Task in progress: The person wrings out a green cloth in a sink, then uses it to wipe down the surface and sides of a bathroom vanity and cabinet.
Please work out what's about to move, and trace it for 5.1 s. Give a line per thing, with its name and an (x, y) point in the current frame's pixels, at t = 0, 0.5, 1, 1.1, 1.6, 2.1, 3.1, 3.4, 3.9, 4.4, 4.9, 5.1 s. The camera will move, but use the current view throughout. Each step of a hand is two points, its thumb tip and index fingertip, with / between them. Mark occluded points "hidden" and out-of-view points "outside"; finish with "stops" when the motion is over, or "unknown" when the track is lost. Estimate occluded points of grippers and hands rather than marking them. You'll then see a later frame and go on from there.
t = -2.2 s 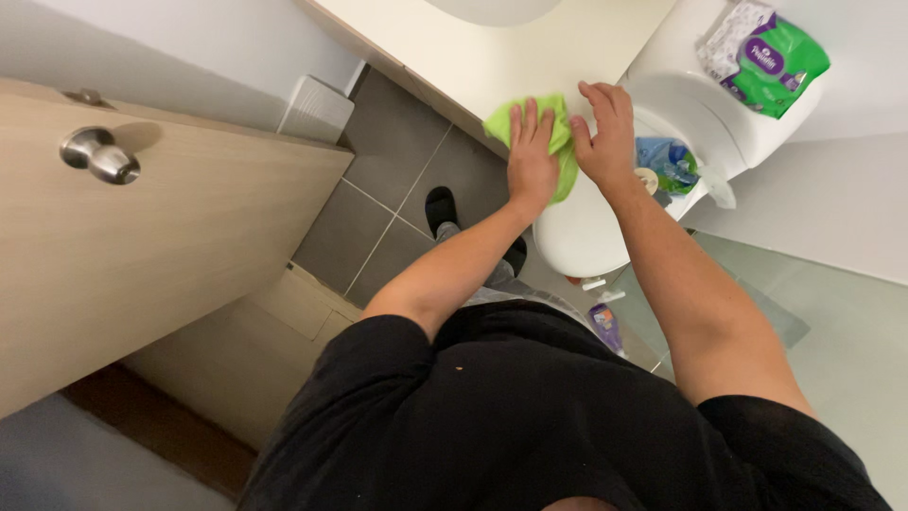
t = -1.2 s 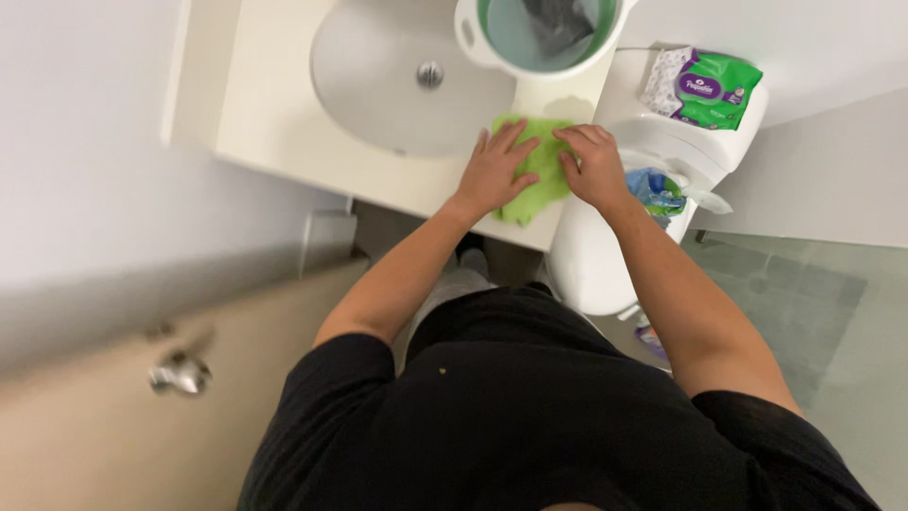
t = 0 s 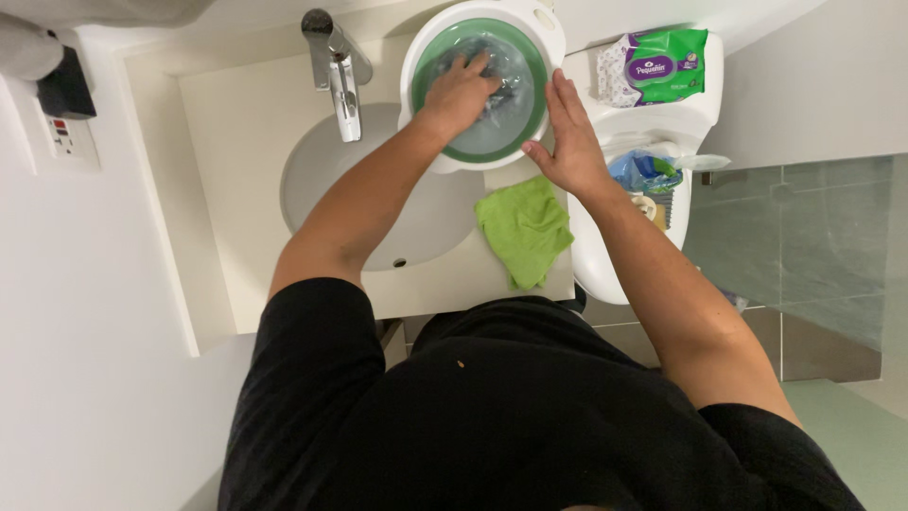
dark gray scouring pad: (480, 78) (498, 119) (483, 101) (483, 98) (487, 83) (500, 105) (491, 116) (494, 94) (486, 92) (490, 94) (493, 93) (490, 102)
left hand: (480, 95)/(499, 82) (496, 129)/(509, 122) (478, 103)/(483, 95) (476, 116)/(479, 113) (487, 120)/(507, 87) (498, 125)/(515, 110) (487, 109)/(506, 89) (489, 92)/(489, 90) (488, 103)/(487, 73) (481, 97)/(488, 68) (492, 95)/(499, 73) (483, 89)/(490, 57)

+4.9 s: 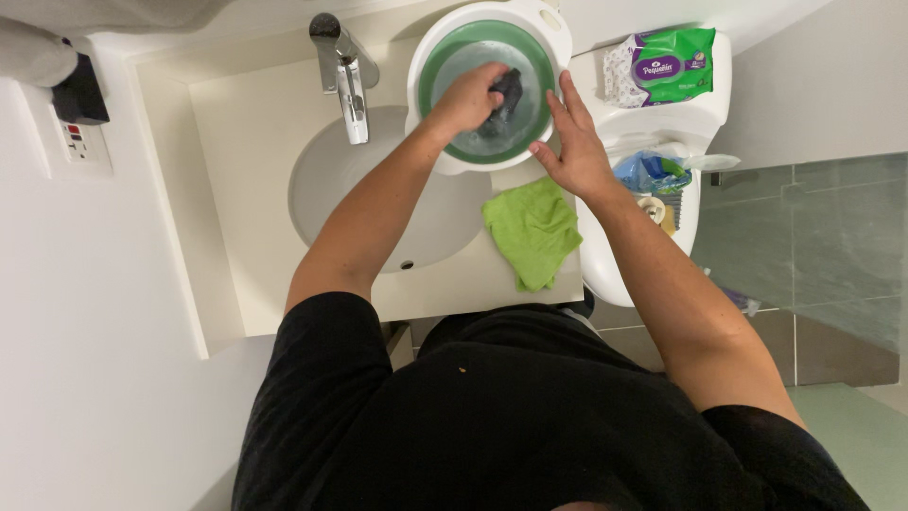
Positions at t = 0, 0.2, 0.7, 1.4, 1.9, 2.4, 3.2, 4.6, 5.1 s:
dark gray scouring pad: (502, 97) (499, 105) (487, 101) (501, 113) (516, 113) (508, 122) (506, 116) (482, 71) (478, 94)
left hand: (501, 99)/(507, 77) (492, 92)/(498, 61) (498, 147)/(515, 111) (492, 138)/(517, 120) (510, 129)/(513, 129) (502, 117)/(512, 104) (494, 135)/(509, 102) (485, 45)/(492, 57) (455, 66)/(476, 66)
right hand: (532, 149)/(550, 94) (531, 150)/(550, 94) (532, 150)/(551, 95) (532, 154)/(550, 96) (534, 153)/(550, 98) (531, 151)/(551, 95) (450, 369)/(417, 292) (529, 153)/(525, 129) (527, 185)/(518, 167)

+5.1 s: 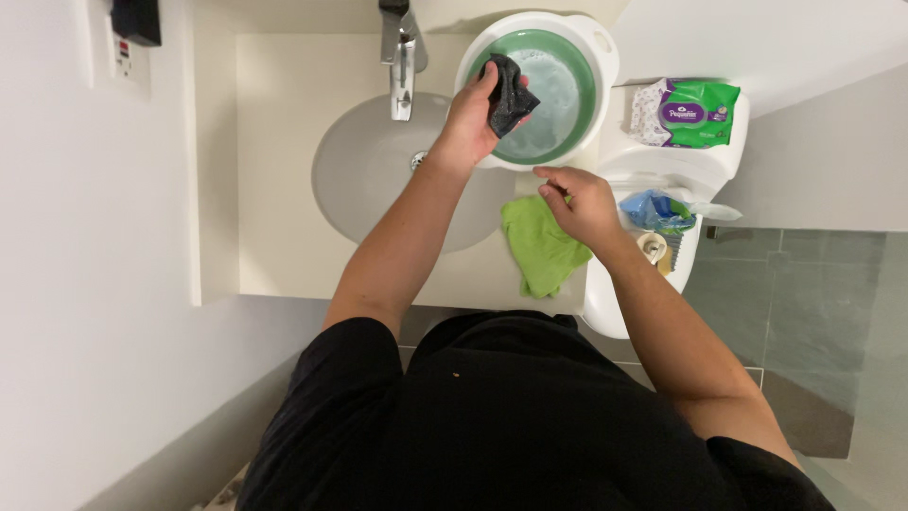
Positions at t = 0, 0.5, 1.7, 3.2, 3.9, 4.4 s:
dark gray scouring pad: (508, 95) (459, 145) (426, 294) (423, 295) (434, 303) (414, 308)
left hand: (492, 64)/(511, 68) (448, 145)/(446, 126) (396, 315)/(399, 287) (421, 301)/(410, 289) (441, 307)/(422, 300) (427, 328)/(406, 308)
right hand: (542, 189)/(537, 170) (529, 238)/(520, 224) (490, 296)/(466, 294) (462, 328)/(432, 310) (464, 328)/(432, 311) (427, 336)/(397, 314)

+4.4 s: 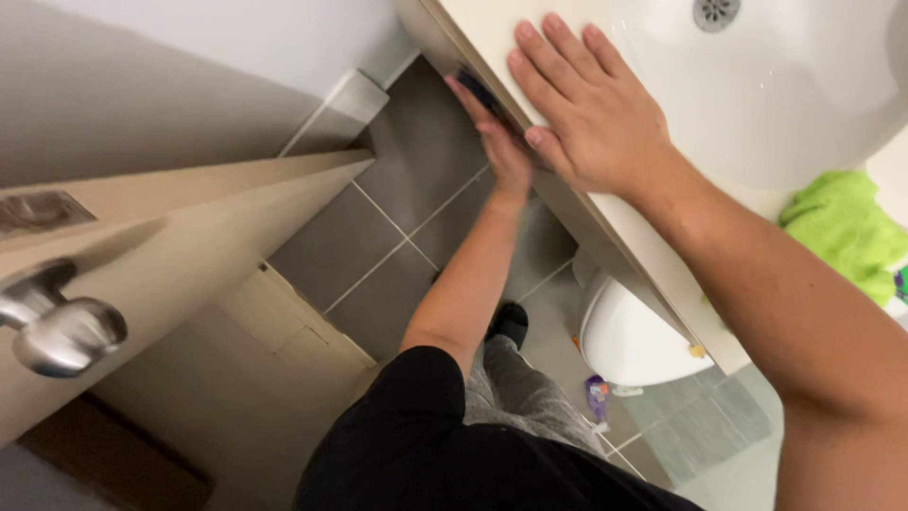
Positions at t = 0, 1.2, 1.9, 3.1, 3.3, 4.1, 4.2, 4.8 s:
dark gray scouring pad: (478, 92) (516, 126) (495, 120) (475, 117) (500, 137) (495, 131) (490, 114) (461, 73)
left hand: (481, 133)/(456, 85) (519, 166)/(500, 111) (486, 130)/(483, 99) (462, 120)/(487, 105) (489, 153)/(492, 121) (482, 137)/(496, 113) (473, 126)/(482, 102) (452, 94)/(448, 57)

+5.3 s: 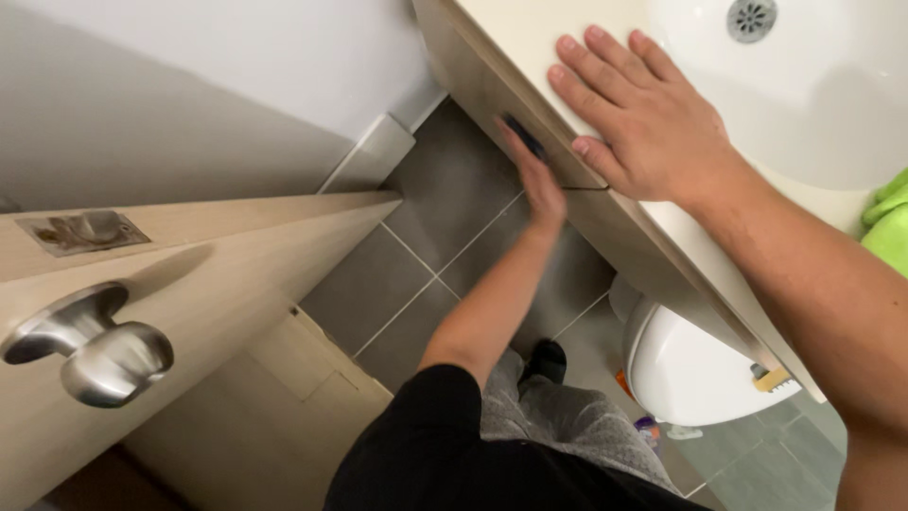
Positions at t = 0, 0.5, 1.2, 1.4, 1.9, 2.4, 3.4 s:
dark gray scouring pad: (524, 136) (530, 132) (488, 81) (523, 102) (468, 50) (440, 35) (485, 93)
left hand: (533, 151)/(500, 117) (553, 176)/(512, 122) (511, 114)/(468, 65) (541, 145)/(497, 81) (492, 96)/(455, 37) (456, 84)/(425, 26) (499, 123)/(461, 72)

